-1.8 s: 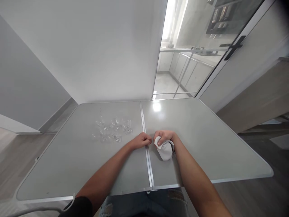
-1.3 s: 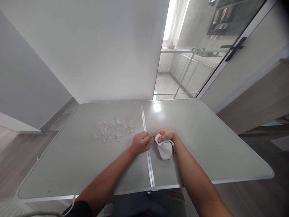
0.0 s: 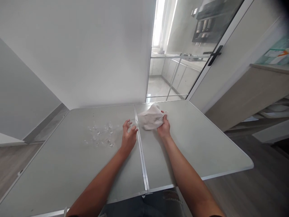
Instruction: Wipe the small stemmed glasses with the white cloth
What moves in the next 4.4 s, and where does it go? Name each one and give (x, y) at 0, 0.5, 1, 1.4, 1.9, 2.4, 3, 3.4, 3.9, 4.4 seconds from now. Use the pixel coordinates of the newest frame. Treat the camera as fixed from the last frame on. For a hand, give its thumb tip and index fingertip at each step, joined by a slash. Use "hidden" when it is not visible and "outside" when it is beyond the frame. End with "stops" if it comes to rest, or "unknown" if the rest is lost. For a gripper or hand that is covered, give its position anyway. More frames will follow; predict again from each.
white cloth: (152, 118) (150, 122) (145, 131) (146, 127) (146, 129) (147, 131) (146, 131) (146, 128) (147, 127) (144, 130)
small clear stemmed glass: (132, 127) (140, 136) (140, 140) (142, 138) (142, 138) (141, 139) (140, 140) (141, 136) (142, 136) (139, 137)
left hand: (136, 130)/(137, 128) (141, 132)/(143, 125) (141, 132)/(146, 135) (140, 130)/(146, 134) (142, 132)/(147, 132) (140, 132)/(145, 136) (141, 132)/(145, 133) (140, 132)/(145, 130) (142, 134)/(145, 132) (142, 134)/(143, 133)
right hand: (167, 115)/(160, 112) (159, 116)/(155, 112) (147, 128)/(142, 122) (149, 125)/(146, 117) (149, 125)/(144, 120) (151, 127)/(143, 126) (149, 126)/(142, 124) (151, 125)/(144, 122) (153, 123)/(146, 120) (148, 126)/(142, 122)

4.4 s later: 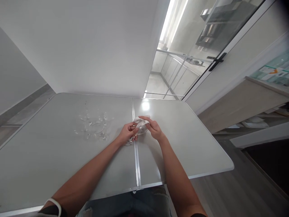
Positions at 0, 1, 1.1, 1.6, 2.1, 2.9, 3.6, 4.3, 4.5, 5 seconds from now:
white cloth: (142, 125) (150, 118) (148, 120) (141, 126) (142, 126) (141, 123) (155, 121) (144, 122) (140, 123) (143, 121)
left hand: (139, 130)/(140, 128) (136, 126)/(137, 120) (136, 125)/(138, 121) (139, 131)/(137, 138) (141, 136)/(137, 140) (139, 131)/(138, 137) (140, 133)/(145, 132) (139, 128)/(140, 133) (139, 130)/(137, 135) (137, 126)/(138, 134)
right hand: (147, 122)/(141, 117) (162, 112)/(155, 112) (160, 113)/(152, 112) (145, 129)/(141, 119) (143, 127)/(142, 123) (140, 123)/(141, 118) (164, 115)/(158, 116) unknown

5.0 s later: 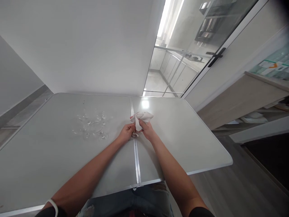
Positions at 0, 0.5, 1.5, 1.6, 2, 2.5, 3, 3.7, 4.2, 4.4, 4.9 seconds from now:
white cloth: (142, 119) (136, 124) (138, 126) (138, 127) (135, 128) (135, 127) (141, 121) (146, 117) (148, 116) (141, 120) (142, 120)
small clear stemmed glass: (135, 128) (132, 126) (131, 123) (131, 123) (130, 123) (130, 122) (130, 121) (131, 121) (128, 120) stops
left hand: (136, 125)/(137, 132) (134, 126)/(134, 125) (126, 120)/(130, 116) (127, 120)/(131, 116) (127, 120)/(130, 116) (128, 119)/(131, 116) (128, 119)/(128, 115) (134, 122)/(128, 116) (131, 121)/(125, 115) stops
right hand: (138, 120)/(133, 119) (134, 128)/(135, 127) (133, 128)/(133, 129) (134, 128)/(134, 129) (132, 129)/(133, 129) (132, 128)/(133, 128) (140, 119)/(140, 121) (146, 114)/(143, 114) (146, 115)/(146, 117) (142, 117)/(142, 118) (143, 114)/(140, 116)

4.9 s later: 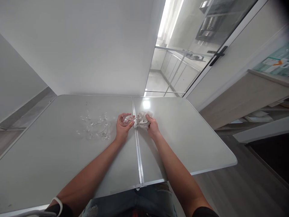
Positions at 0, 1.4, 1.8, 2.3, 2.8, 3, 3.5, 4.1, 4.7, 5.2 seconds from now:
white cloth: (144, 120) (142, 123) (147, 121) (141, 122) (160, 115) (163, 116) (160, 115) (166, 126) (159, 125) (151, 124)
small clear stemmed glass: (131, 120) (130, 120) (131, 120) (133, 121) (158, 112) stops
small clear stemmed glass: (105, 134) (105, 134) (105, 134) (105, 134) (105, 134) (105, 134) (105, 134) (105, 134) (104, 135) (140, 131)
left hand: (134, 121)/(127, 115) (134, 122)/(128, 116) (133, 121)/(127, 116) (137, 125)/(132, 116) (137, 125)/(136, 119) (136, 123)/(137, 120) (133, 120)/(133, 132) (134, 122)/(127, 130) unknown
right hand: (145, 115)/(142, 117) (142, 117)/(142, 122) (149, 121)/(143, 115) (139, 122)/(137, 120) (158, 113)/(157, 113) (162, 114)/(161, 114) (160, 114)/(159, 115) (161, 124)/(162, 126) (103, 143)/(98, 132) (145, 120)/(145, 121)

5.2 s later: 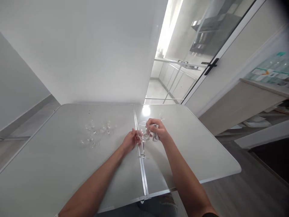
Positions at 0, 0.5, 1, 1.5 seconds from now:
white cloth: (154, 133) (150, 128) (140, 128) (148, 124)
small clear stemmed glass: (143, 139) (135, 129) (129, 127) (135, 136)
left hand: (135, 129)/(142, 136) (137, 130)/(135, 121) (129, 127)/(129, 120) (136, 127)/(143, 130)
right hand: (149, 128)/(148, 129) (151, 122)/(148, 121) (141, 127)/(141, 126) (147, 124)/(148, 124)

